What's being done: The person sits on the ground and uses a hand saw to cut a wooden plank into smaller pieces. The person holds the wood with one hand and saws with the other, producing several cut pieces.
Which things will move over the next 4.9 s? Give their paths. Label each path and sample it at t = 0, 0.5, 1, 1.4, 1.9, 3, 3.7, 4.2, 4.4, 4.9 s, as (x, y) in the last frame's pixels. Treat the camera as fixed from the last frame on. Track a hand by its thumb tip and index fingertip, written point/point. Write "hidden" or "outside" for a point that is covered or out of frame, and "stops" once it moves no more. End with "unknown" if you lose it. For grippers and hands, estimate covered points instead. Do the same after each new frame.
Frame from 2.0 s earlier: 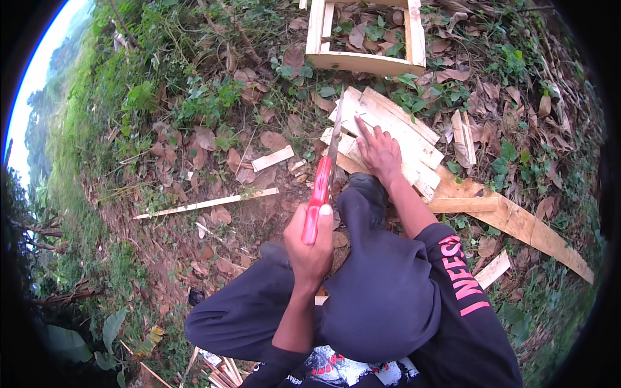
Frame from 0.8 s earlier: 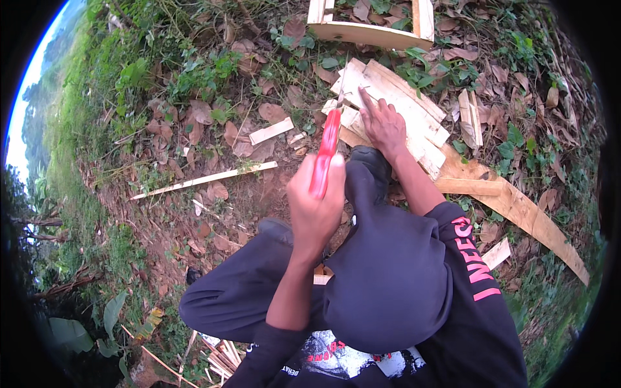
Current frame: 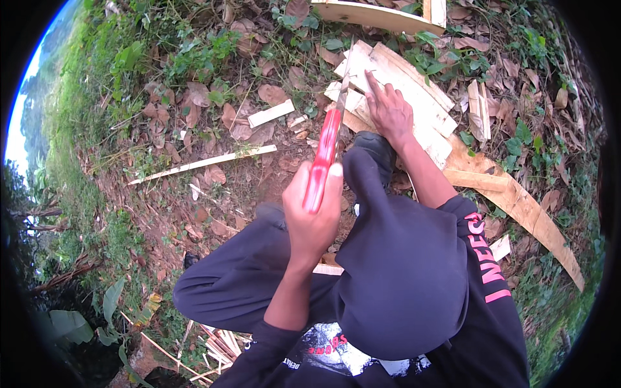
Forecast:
hand saw with red handle: (332, 128) (335, 128) (348, 109) (338, 125) (334, 126) (337, 115) (335, 122) (348, 102) (346, 115) (337, 116)
long narrow pale wooden plank: (400, 155) (402, 156) (402, 152) (404, 159) (417, 140) (416, 140) (417, 138) (409, 164) (409, 164) (407, 153)
left hand: (338, 163)/(334, 178) (343, 161)/(334, 181) (360, 143)/(348, 159) (346, 168)/(340, 180) (331, 176)/(337, 174) (334, 158)/(337, 169) (338, 153)/(339, 170) (356, 128)/(352, 144) (354, 143)/(349, 161) (345, 148)/(345, 161)

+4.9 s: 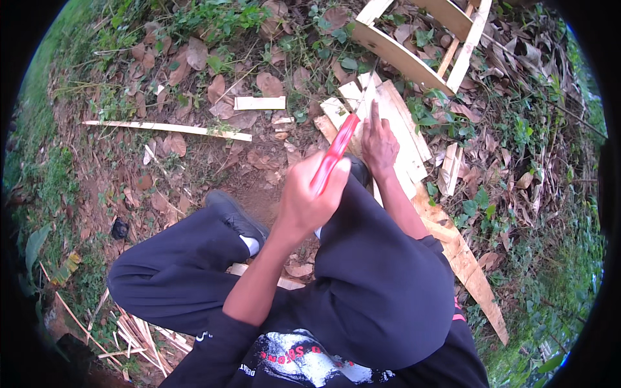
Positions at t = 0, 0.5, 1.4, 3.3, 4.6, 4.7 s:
hand saw with red handle: (347, 131) (342, 130) (337, 138) (326, 165) (333, 135) (332, 146)
long narrow pale wooden plank: (376, 184) (376, 189) (377, 184) (371, 133) (373, 136) (375, 137)
left hand: (345, 163)/(337, 175) (339, 161)/(331, 175) (329, 173)/(316, 189) (327, 218)/(314, 218) (328, 180)/(323, 185) (332, 186)/(325, 195)
right hand: (367, 121)/(375, 103) (367, 118)/(377, 99) (370, 118)/(382, 99) (349, 155)/(382, 117) (353, 155)/(368, 119) (354, 156)/(367, 120)

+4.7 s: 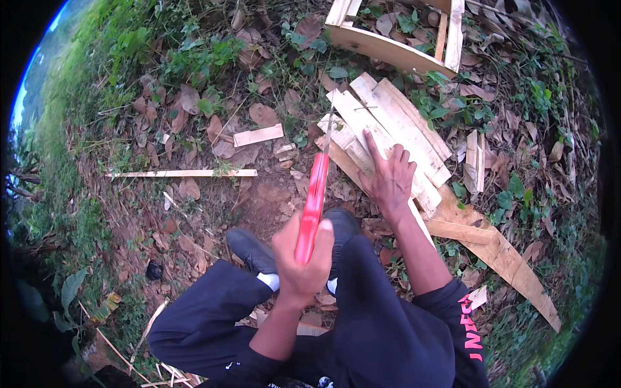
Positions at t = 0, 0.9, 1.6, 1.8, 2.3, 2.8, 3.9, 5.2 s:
hand saw with red handle: (319, 173) (323, 143) (317, 163) (319, 145) (320, 147) (325, 177) (320, 154) (329, 170)
long narrow pale wooden plank: (382, 147) (383, 149) (383, 149) (384, 147) (383, 146) (386, 145) (383, 151) (385, 160)
left hand: (327, 217)/(321, 228) (332, 189)/(326, 205) (327, 211)/(323, 223) (330, 191)/(329, 195) (327, 197)/(328, 199) (339, 207)/(335, 213) (330, 196)/(326, 203) (343, 213)/(341, 220)

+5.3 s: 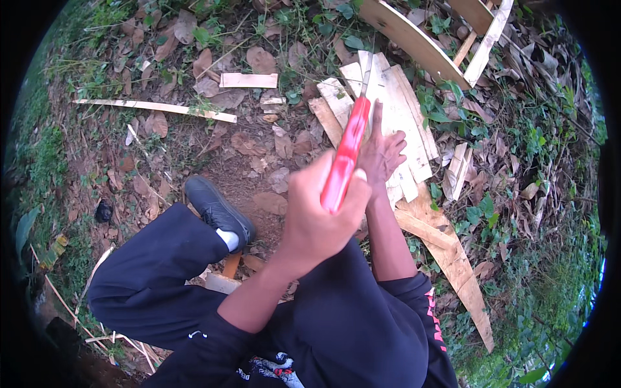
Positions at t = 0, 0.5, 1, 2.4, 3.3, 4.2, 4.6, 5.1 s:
hand saw with red handle: (358, 118) (333, 132) (342, 137) (334, 150) (348, 144) (339, 141) (353, 102) (341, 138)
long narrow pale wooden plank: (377, 141) (370, 124) (364, 138) (364, 148) stops
left hand: (355, 178)/(344, 189) (322, 191)/(320, 190) (333, 191)/(324, 197) (333, 195)/(329, 198) (342, 187)/(336, 191) (340, 181)/(336, 185) (338, 161)/(338, 152) (338, 185)/(335, 180)
right hand: (354, 136)/(382, 103) (370, 122)/(396, 112) (388, 93)/(389, 109) (397, 95)/(390, 111) stops

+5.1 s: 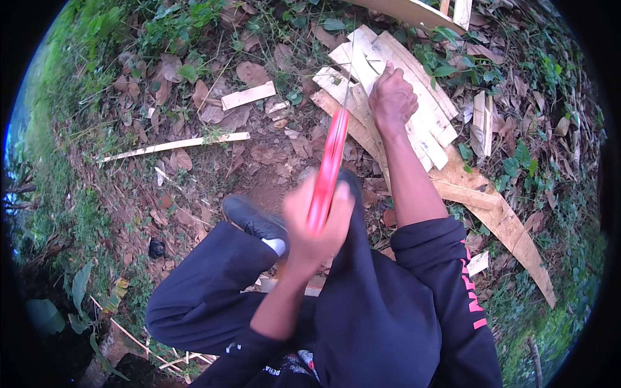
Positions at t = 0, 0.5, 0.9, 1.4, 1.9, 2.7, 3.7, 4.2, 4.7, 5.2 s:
hand saw with red handle: (338, 131) (332, 154) (330, 163) (341, 109) (357, 157) (342, 139) (339, 142) (326, 170) (343, 163) (342, 120)
long narrow pale wooden plank: (377, 129) (380, 134) (383, 143) (385, 142) (388, 149) (383, 147) (385, 148) (384, 147) (384, 144) (382, 150)
left hand: (347, 179)/(343, 174) (339, 213)/(331, 219) (334, 220)/(325, 226) (337, 173)/(336, 176) (353, 226)/(345, 222) (342, 193)/(342, 185) (336, 198)/(331, 203) (334, 201)/(328, 209) (342, 223)/(332, 228) (340, 176)/(334, 179)
right hand: (390, 64)/(392, 80) (390, 62)/(395, 76) (369, 62)/(387, 76) (370, 62)/(388, 76) (371, 60)/(388, 75) (372, 61)/(388, 77) (371, 60)/(388, 76) (372, 59)/(391, 76) (374, 58)/(392, 74) (368, 63)/(380, 74)

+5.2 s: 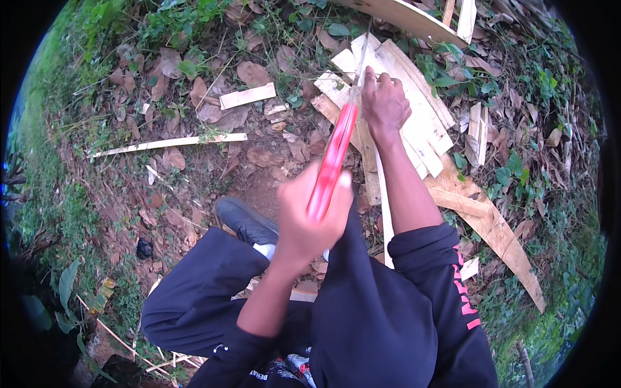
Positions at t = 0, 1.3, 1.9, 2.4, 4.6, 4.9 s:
hand saw with red handle: (345, 124) (327, 155) (337, 161) (346, 123) (218, 269) (228, 259)
left hand: (342, 181)/(335, 184) (335, 186)/(334, 181) (331, 224)/(325, 226) (345, 178)/(340, 181) (245, 265)/(238, 267) (271, 261)/(262, 261)
right hand: (367, 69)/(378, 80) (379, 68)/(379, 79) stops

